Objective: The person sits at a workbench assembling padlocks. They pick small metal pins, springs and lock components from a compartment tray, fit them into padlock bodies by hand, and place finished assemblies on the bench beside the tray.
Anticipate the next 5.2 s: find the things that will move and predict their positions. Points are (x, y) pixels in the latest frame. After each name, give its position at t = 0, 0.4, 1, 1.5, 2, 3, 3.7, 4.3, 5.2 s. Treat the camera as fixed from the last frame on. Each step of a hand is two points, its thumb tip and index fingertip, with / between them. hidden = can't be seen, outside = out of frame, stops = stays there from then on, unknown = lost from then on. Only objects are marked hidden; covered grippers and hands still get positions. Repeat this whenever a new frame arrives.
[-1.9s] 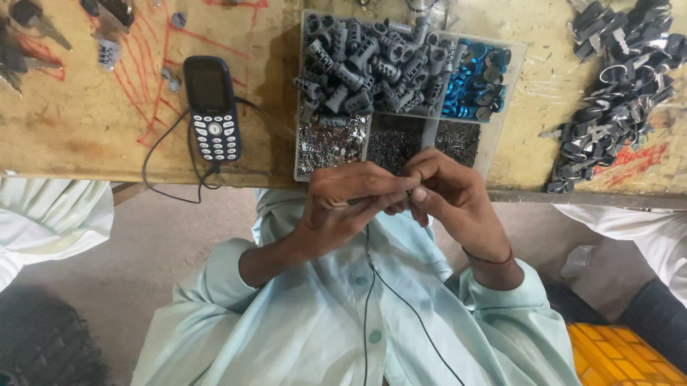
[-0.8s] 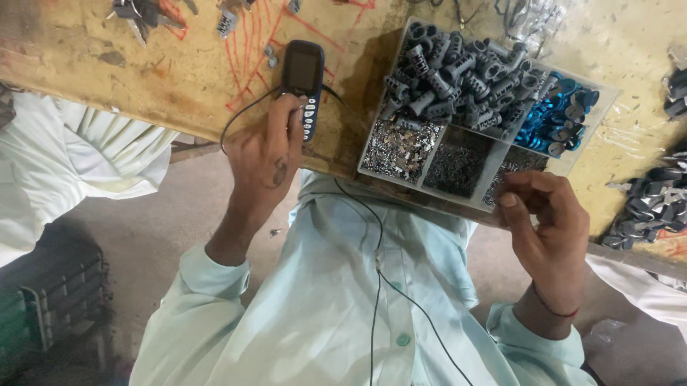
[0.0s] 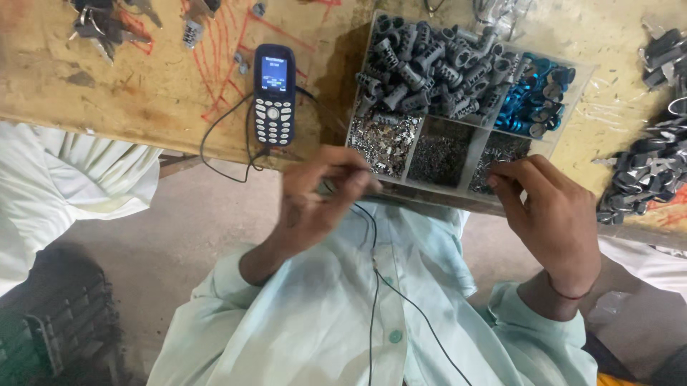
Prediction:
grey lock cylinder: hidden hidden hidden hidden hidden (506, 103) (461, 196) (443, 195) hidden
left hand: (364, 175)/(363, 164) (447, 222)/(450, 214) (446, 193)/(450, 188) (443, 205)/(449, 195) (432, 206)/(434, 203) (444, 201)/(445, 197) (446, 204)/(447, 201) (444, 197)/(438, 190) (444, 203)/(448, 193)
right hand: (495, 182)/(497, 175) (483, 183)/(486, 173) (459, 194)/(471, 193) (458, 206)/(463, 204) (490, 170)/(496, 158) (513, 103)/(529, 81) (462, 201)/(477, 176) (459, 205)/(451, 192) (529, 99)/(524, 91)

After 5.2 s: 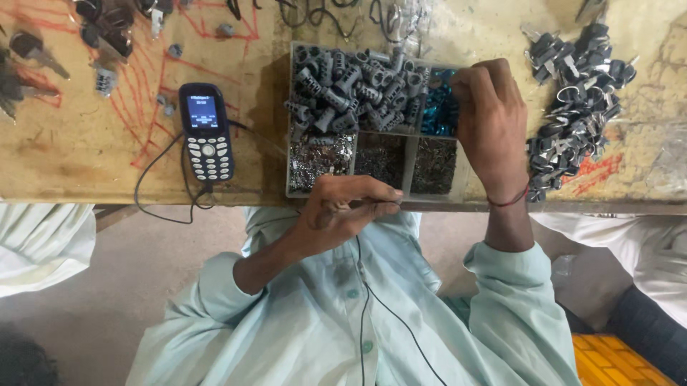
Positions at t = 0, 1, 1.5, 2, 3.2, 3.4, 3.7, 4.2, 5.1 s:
grey lock cylinder: hidden hidden (377, 198) (392, 216) (484, 139) stops
blue metal lock cap: hidden (385, 216) (389, 201) (401, 217) (485, 150) stops
black-headed keys on a ring: hidden hidden hidden (421, 220) (488, 166) stops
left hand: (393, 208)/(395, 197) (378, 228)/(379, 217) (384, 206)/(389, 187) (392, 224)/(399, 202) (315, 184)/(322, 174) (322, 185)/(326, 174) (323, 185)/(321, 175) (344, 190)/(348, 178) (378, 197)/(389, 184)
right hand: (455, 90)/(449, 83) (398, 220)/(400, 197) (541, 60)/(551, 48) (431, 213)/(425, 203) (378, 175)/(387, 169) (377, 170)/(383, 162) (374, 180)/(376, 165) (373, 185)/(367, 184) (396, 189)/(374, 186)

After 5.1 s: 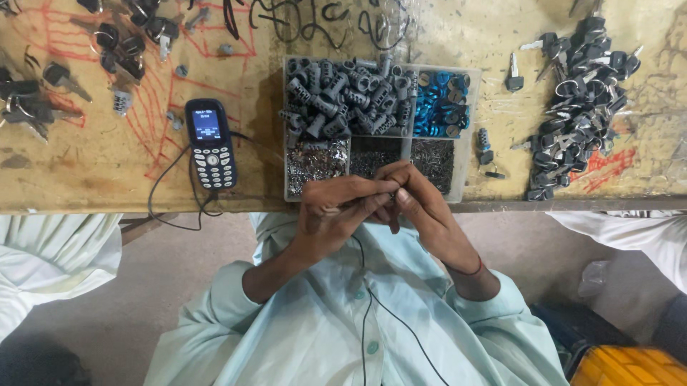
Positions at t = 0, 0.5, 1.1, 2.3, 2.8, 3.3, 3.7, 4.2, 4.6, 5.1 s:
grey lock cylinder: hidden hidden hidden hidden hidden hidden hidden (415, 88) (423, 207) (413, 208)
left hand: (382, 198)/(393, 185) (380, 198)/(383, 189) (381, 195)/(382, 187) (390, 197)/(397, 189) (391, 201)/(397, 191) (401, 210)/(404, 201) (392, 227)/(399, 221) (400, 221)/(405, 216) (409, 214)/(407, 213) (400, 212)/(397, 212)
right hand: (401, 190)/(381, 189) (397, 190)/(396, 168) (436, 178)/(438, 171) (410, 192)/(405, 199) (409, 199)/(406, 201) (415, 202)/(417, 197) (399, 232)/(412, 215) (427, 107)/(437, 82) (415, 215)/(425, 196) (427, 203)/(415, 192)

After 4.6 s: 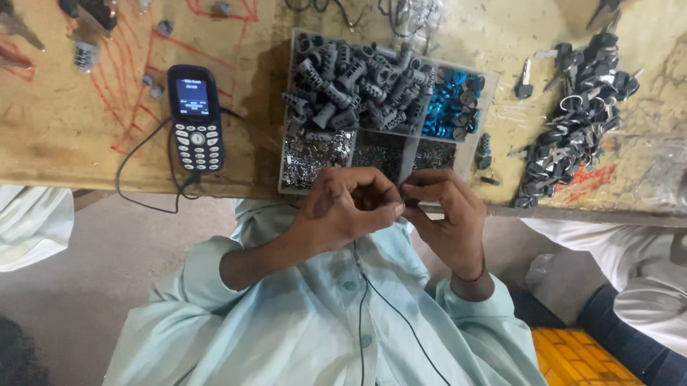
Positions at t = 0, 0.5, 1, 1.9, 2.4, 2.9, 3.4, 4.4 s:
grey lock cylinder: (485, 142) (485, 142) (485, 142) (485, 142) (485, 142) (485, 142) (388, 153) (460, 127)
blue metal lock cap: (484, 152) (484, 152) (484, 152) (484, 152) (484, 152) (484, 152) (393, 163) (455, 138)
black-headed keys on a ring: (485, 169) (485, 169) (485, 169) (485, 169) (485, 169) (498, 170) (406, 192) (453, 169)
grey lock cylinder: (410, 202) (402, 203) (401, 186) (389, 193) (388, 198) (388, 203) (406, 206) (450, 211)
blue metal lock cap: hidden hidden hidden (428, 199) (414, 203) (399, 207) (414, 203) (453, 195)
left hand: (398, 211)/(396, 208) (389, 208)/(385, 206) (397, 203)/(392, 189) (384, 207)/(385, 200) (384, 217)/(395, 180) (393, 214)/(404, 193) (383, 210)/(392, 187) (366, 196)/(353, 204)
right hand: (400, 208)/(414, 191) (415, 198)/(406, 187) (408, 198)/(411, 181) (434, 199)/(432, 190) (396, 206)/(401, 189) (490, 187)/(506, 161) (402, 216)/(429, 193) (431, 224)/(447, 160)

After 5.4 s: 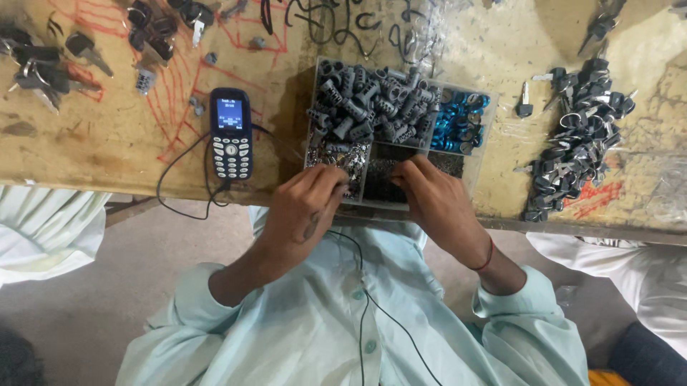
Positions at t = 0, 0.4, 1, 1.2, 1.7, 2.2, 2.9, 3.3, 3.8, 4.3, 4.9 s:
grey lock cylinder: hidden hidden hidden hidden hidden hidden hidden hidden hidden (435, 111) (411, 225)
left hand: (341, 192)/(339, 182) (347, 195)/(351, 184) (396, 215)/(401, 199) (394, 216)/(401, 198) (388, 225)/(390, 213) (384, 218)/(384, 210) (396, 224)/(398, 219) (381, 242)/(386, 236) (387, 223)/(387, 221) (391, 227)/(391, 223) (400, 228)/(395, 228)
right hand: (397, 183)/(399, 176) (406, 188)/(406, 182) (412, 202)/(402, 209) (412, 206)/(404, 208) (403, 211)/(398, 197) (430, 202)/(435, 194) (407, 222)/(407, 218) (397, 235)/(400, 221) (434, 114)/(434, 96) (437, 119)/(444, 100) (405, 229)/(415, 209)

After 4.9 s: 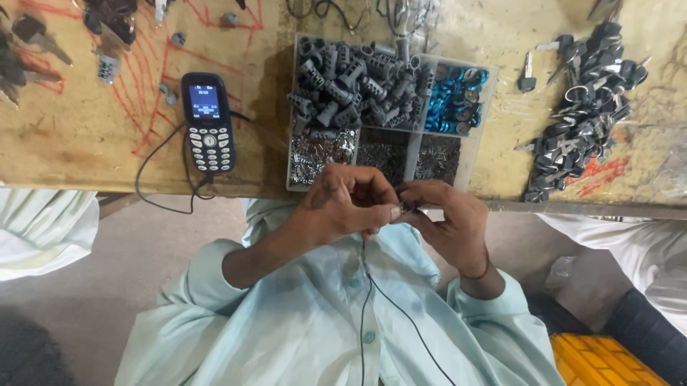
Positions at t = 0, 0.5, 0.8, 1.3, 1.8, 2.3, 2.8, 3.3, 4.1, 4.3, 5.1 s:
grey lock cylinder: (407, 208) (401, 203) (410, 194) hidden hidden hidden (391, 198) (397, 218) (408, 251) (410, 259) hidden
blue metal lock cap: hidden hidden hidden hidden (411, 199) (407, 199) (402, 199) (403, 204) (405, 210) (423, 260) hidden
single black-headed key: (527, 77) (527, 77) (527, 77) (527, 77) (527, 77) (527, 77) (485, 149) (447, 212) (422, 215) (450, 263) hidden
left hand: (394, 213)/(389, 213) (394, 208)/(385, 209) (399, 208)/(397, 187) (390, 203)/(392, 194) (387, 214)/(396, 203) (387, 230)/(411, 207) (389, 199)/(403, 185) (377, 211)/(404, 191) (395, 221)/(396, 183) (369, 232)/(367, 191) (324, 173)/(319, 167)
right hand: (401, 212)/(412, 191) (413, 203)/(409, 195) (403, 205)/(413, 187) (474, 107)/(476, 107) (423, 206)/(421, 193) (397, 229)/(400, 192) (528, 62)/(539, 65) (437, 207)/(448, 180) (417, 234)/(413, 181) (427, 259)/(391, 221) (380, 170)/(387, 162)

